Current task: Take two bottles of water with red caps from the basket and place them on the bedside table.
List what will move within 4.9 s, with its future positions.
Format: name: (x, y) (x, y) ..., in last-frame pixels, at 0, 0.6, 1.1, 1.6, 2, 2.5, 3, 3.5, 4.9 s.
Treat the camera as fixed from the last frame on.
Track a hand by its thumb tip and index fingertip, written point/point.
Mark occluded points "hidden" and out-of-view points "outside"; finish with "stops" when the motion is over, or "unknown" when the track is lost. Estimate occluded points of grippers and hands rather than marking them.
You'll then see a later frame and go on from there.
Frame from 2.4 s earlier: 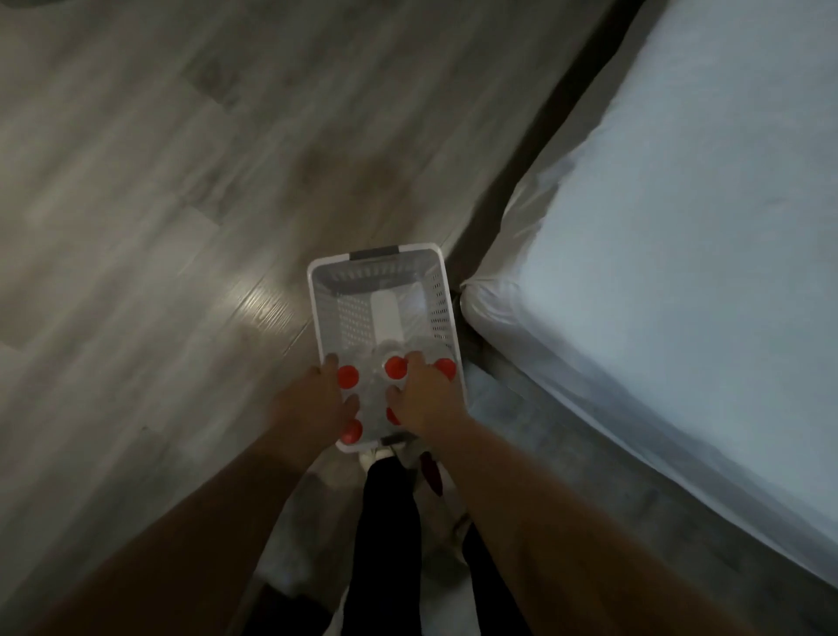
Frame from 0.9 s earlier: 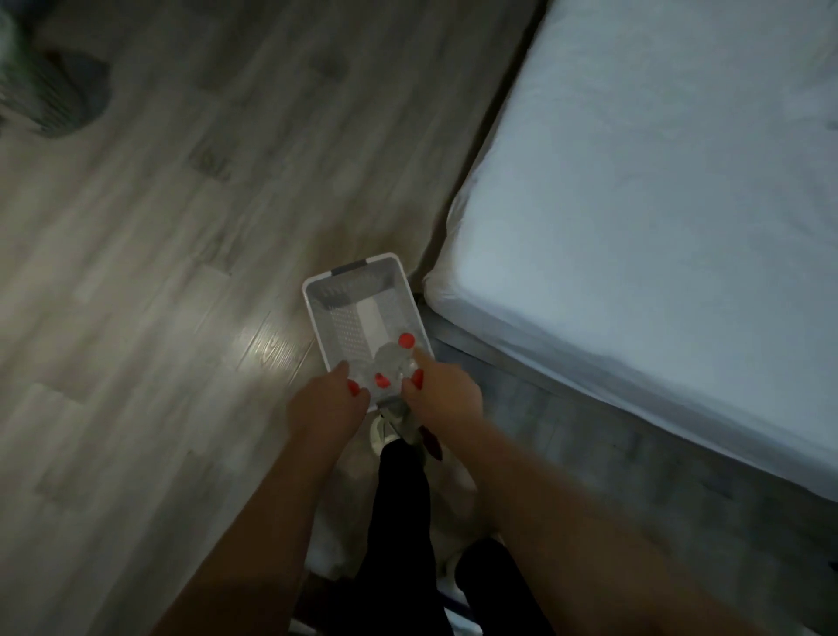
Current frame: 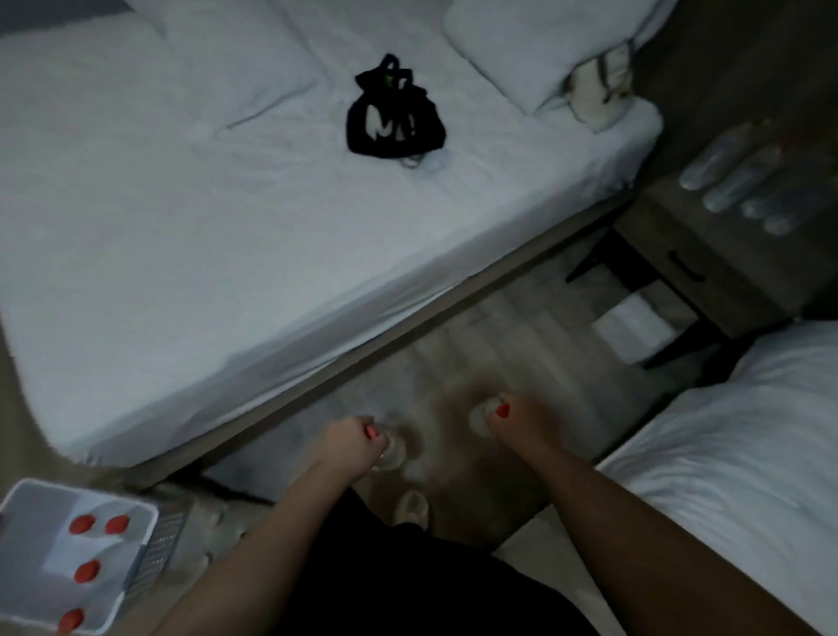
red-capped water bottle: (385, 446) (527, 292) (588, 192) (637, 197) (736, 183) (795, 171) (796, 172) (794, 178) (791, 186)
red-capped water bottle: (488, 416) (594, 329) (635, 232) (693, 241) (796, 210) (829, 203) (829, 187) (819, 194) (811, 209)
left hand: (382, 432)/(376, 436) (537, 289)/(542, 276) (604, 192)/(612, 182) (663, 191)/(668, 179) (766, 176)/(766, 168) (827, 160)/(826, 157) (828, 160)/(826, 161) (827, 163)/(819, 165) (800, 190)/(772, 181)
right hand: (484, 409)/(495, 402) (602, 311)/(611, 312) (651, 216)/(660, 216) (710, 219)/(718, 225) (810, 194)/(821, 192) outside outside (836, 175)/outside outside

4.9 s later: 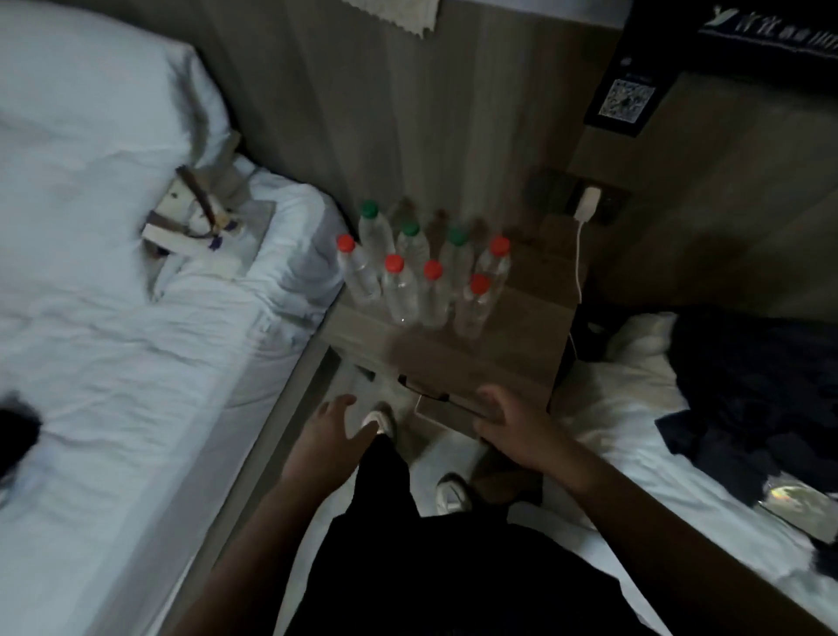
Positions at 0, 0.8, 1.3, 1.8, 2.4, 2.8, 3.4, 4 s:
left hand: (377, 422)/(356, 396) outside outside outside outside outside outside outside
right hand: (471, 417)/(475, 388) outside/(297, 590) outside outside outside outside outside outside

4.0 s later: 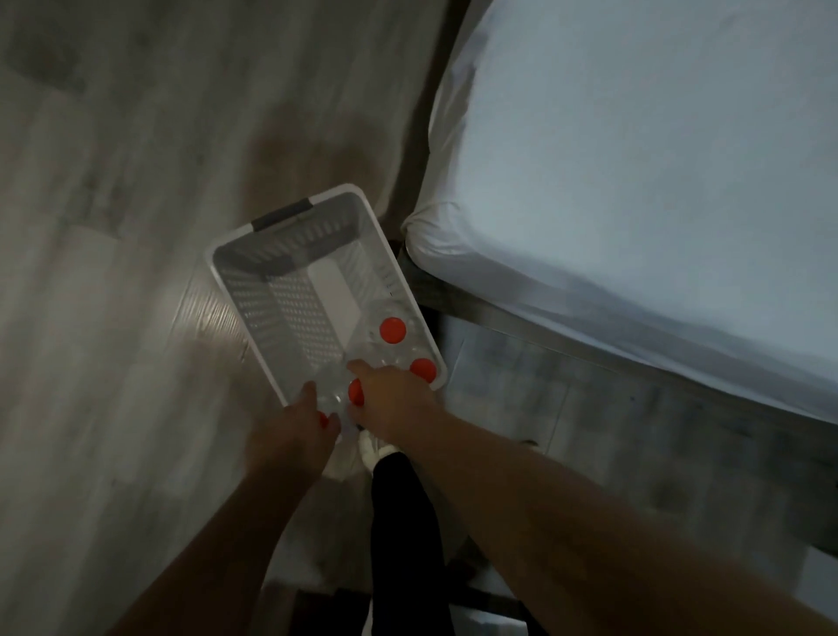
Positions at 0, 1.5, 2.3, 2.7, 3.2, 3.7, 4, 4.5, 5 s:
red-capped water bottle: (327, 409) outside outside outside outside outside outside outside outside
red-capped water bottle: (356, 388) outside outside outside outside outside outside outside outside
left hand: (337, 404)/(311, 374) outside unknown
right hand: (345, 399)/(348, 366) outside outside outside outside outside outside outside outside

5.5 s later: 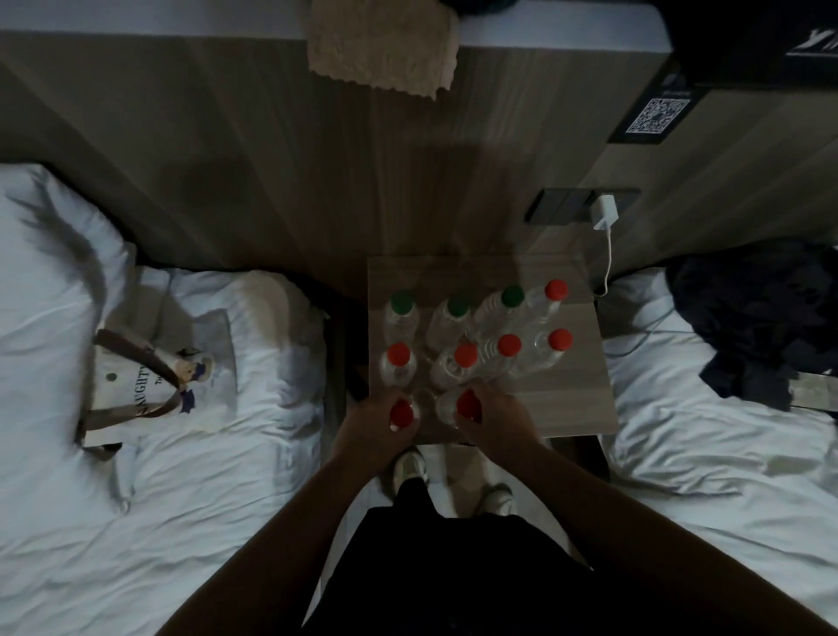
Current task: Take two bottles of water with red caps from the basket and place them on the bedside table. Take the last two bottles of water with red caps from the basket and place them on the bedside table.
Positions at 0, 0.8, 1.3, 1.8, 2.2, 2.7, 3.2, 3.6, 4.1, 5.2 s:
left hand: (421, 422)/(411, 404) (409, 463)/(381, 437) outside outside outside outside outside outside outside outside
right hand: (451, 415)/(463, 393) (480, 440)/(473, 405) (565, 563)/(530, 525) outside outside outside outside outside outside outside

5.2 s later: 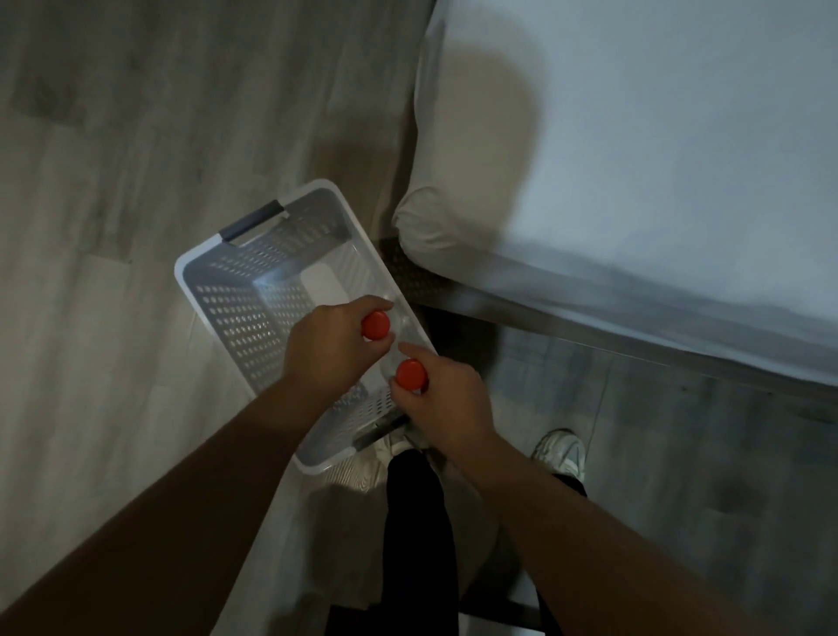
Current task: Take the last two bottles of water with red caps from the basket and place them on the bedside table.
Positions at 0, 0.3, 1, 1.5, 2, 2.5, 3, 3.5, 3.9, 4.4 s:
red-capped water bottle: (376, 330) (353, 350) hidden hidden outside hidden outside outside outside outside
red-capped water bottle: (407, 374) (423, 386) outside hidden outside outside outside outside outside outside
left hand: (394, 332)/(389, 298) (370, 356)/(357, 307) unknown
right hand: (390, 379)/(399, 341) (412, 411)/(423, 363) unknown

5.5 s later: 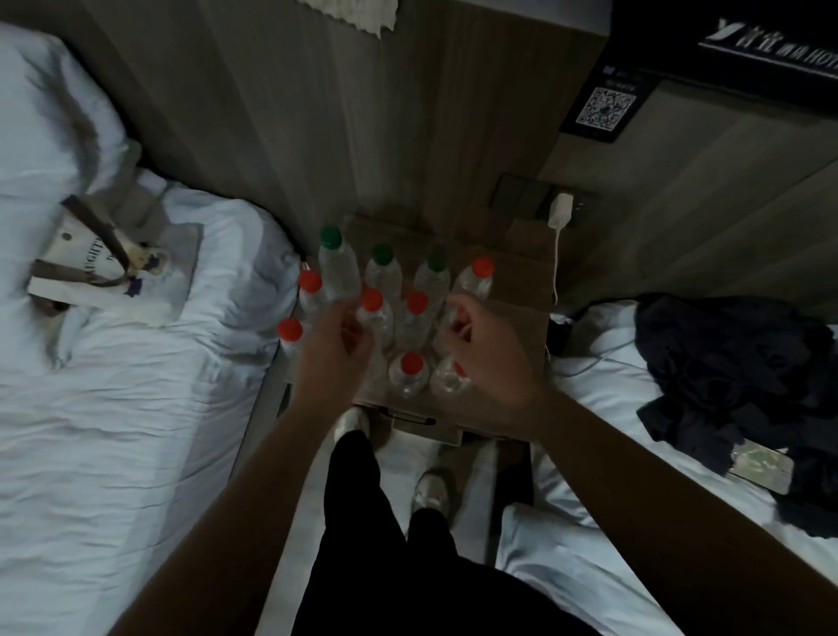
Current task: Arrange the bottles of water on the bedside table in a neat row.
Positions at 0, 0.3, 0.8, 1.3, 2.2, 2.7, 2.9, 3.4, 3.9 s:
green-capped water bottle: (339, 264) (339, 264) (340, 257) (336, 241) (350, 178) (355, 183) stops
green-capped water bottle: (384, 274) (384, 274) (377, 270) (371, 250) (376, 186) (379, 183) (384, 183) (388, 192) (388, 192)
left hand: (367, 330)/(367, 310) (332, 255)/(323, 229) (348, 246)/(338, 246) (343, 227)/(336, 231) (362, 155)/(352, 172) (360, 169)/(347, 166) (353, 178)/(338, 161) (420, 241)/(422, 224) (446, 276)/(446, 256)
right hand: (440, 323)/(442, 296) (379, 264)/(396, 239) (366, 256)/(388, 258) (363, 237)/(374, 244) (374, 171)/(379, 178) (373, 170)/(385, 172) (372, 175)/(388, 161) (455, 247)/(462, 238) (465, 275)/(474, 260)

